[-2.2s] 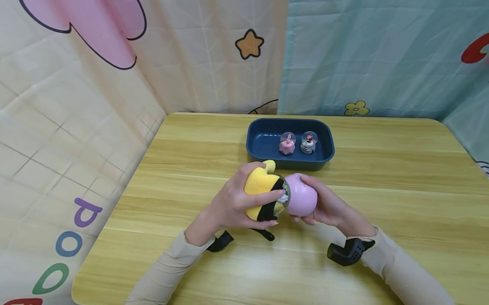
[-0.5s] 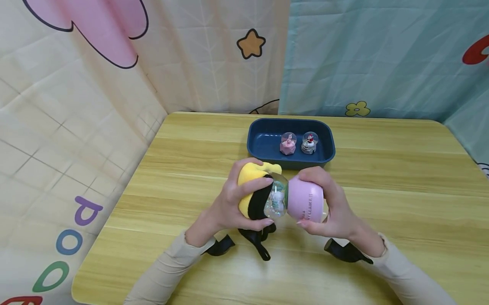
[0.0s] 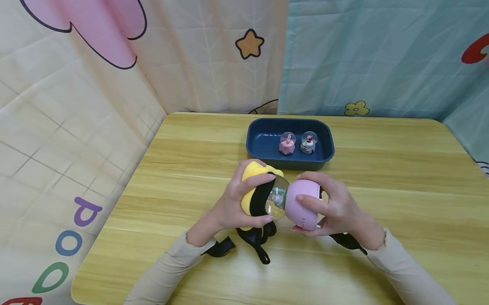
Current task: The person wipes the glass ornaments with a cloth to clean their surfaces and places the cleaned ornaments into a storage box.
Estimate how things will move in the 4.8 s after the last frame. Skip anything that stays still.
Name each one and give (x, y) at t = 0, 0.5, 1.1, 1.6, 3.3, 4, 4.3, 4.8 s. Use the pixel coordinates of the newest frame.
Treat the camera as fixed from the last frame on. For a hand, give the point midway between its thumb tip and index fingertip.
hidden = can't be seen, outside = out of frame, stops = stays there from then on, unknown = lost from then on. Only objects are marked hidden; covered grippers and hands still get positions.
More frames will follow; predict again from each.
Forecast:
yellow cloth with black trim: (258, 190) (260, 192) (259, 193) (264, 195) (257, 200) (250, 191) (247, 188) (267, 198)
large snow globe with lilac base: (292, 201) (293, 200) (294, 197) (295, 192) (299, 194) (293, 195) (288, 193) (291, 205)
left hand: (271, 199) (276, 207) (276, 210) (280, 214) (272, 208) (264, 193) (260, 193) (284, 206)
right hand: (295, 218) (296, 216) (299, 200) (296, 180) (296, 187) (290, 195) (282, 194) (280, 201)

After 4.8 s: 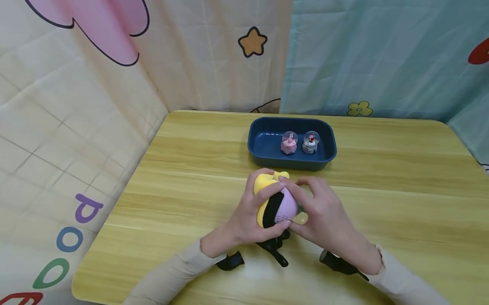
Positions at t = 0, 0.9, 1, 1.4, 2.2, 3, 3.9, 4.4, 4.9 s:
yellow cloth with black trim: (268, 199) (252, 185) (256, 188) (262, 191) (254, 189) (252, 186) (264, 190) stops
large snow globe with lilac base: (292, 206) (288, 196) (288, 199) (287, 201) (287, 197) (288, 195) (288, 201) stops
left hand: (285, 207) (270, 187) (272, 191) (280, 200) (269, 193) (267, 189) (277, 202) (282, 211) (280, 207)
right hand: (280, 202) (290, 187) (289, 188) (290, 185) (291, 192) (295, 196) (289, 188) stops

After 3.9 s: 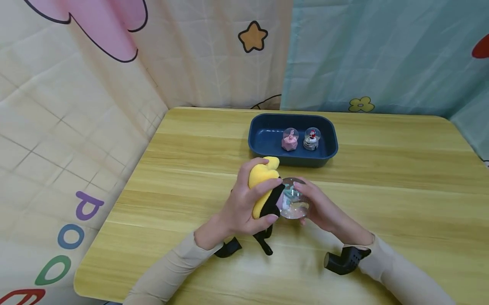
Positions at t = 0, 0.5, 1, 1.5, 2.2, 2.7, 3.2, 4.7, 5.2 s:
large snow globe with lilac base: (288, 198) (288, 199) (288, 199) (291, 195) (295, 191) stops
left hand: (277, 200) (282, 208) (281, 205) (279, 202) (278, 197) (281, 207) (284, 213) (279, 207) (277, 206)
right hand: (289, 185) (290, 185) (291, 185) (294, 184) (299, 185) (300, 182) (298, 181) (296, 185) (298, 190)

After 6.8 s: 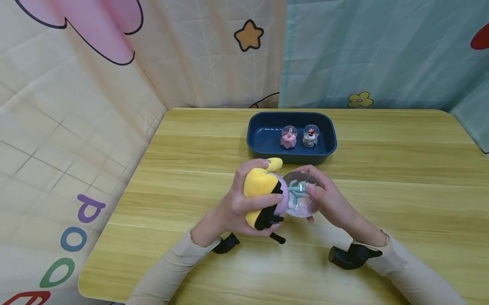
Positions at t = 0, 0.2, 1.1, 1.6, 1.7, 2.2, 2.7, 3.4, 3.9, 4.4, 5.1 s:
yellow cloth with black trim: (262, 196) (264, 197) (262, 189) (259, 185) (258, 183) (256, 182) (257, 182) (260, 187) (265, 194) (265, 193) (260, 190)
left hand: (278, 213) (279, 215) (277, 201) (274, 193) (272, 189) (270, 185) (270, 185) (276, 197) (281, 212) (281, 208) (276, 198)

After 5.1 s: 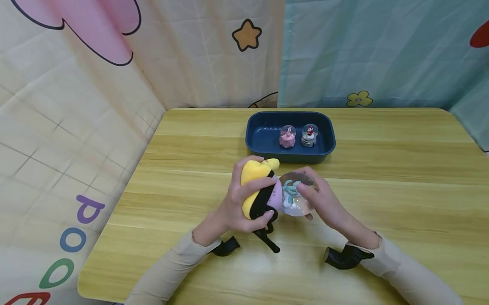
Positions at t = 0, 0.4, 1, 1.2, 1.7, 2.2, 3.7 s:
left hand: (273, 197) (269, 191) (268, 192) (268, 193) (272, 201) (275, 212) unknown

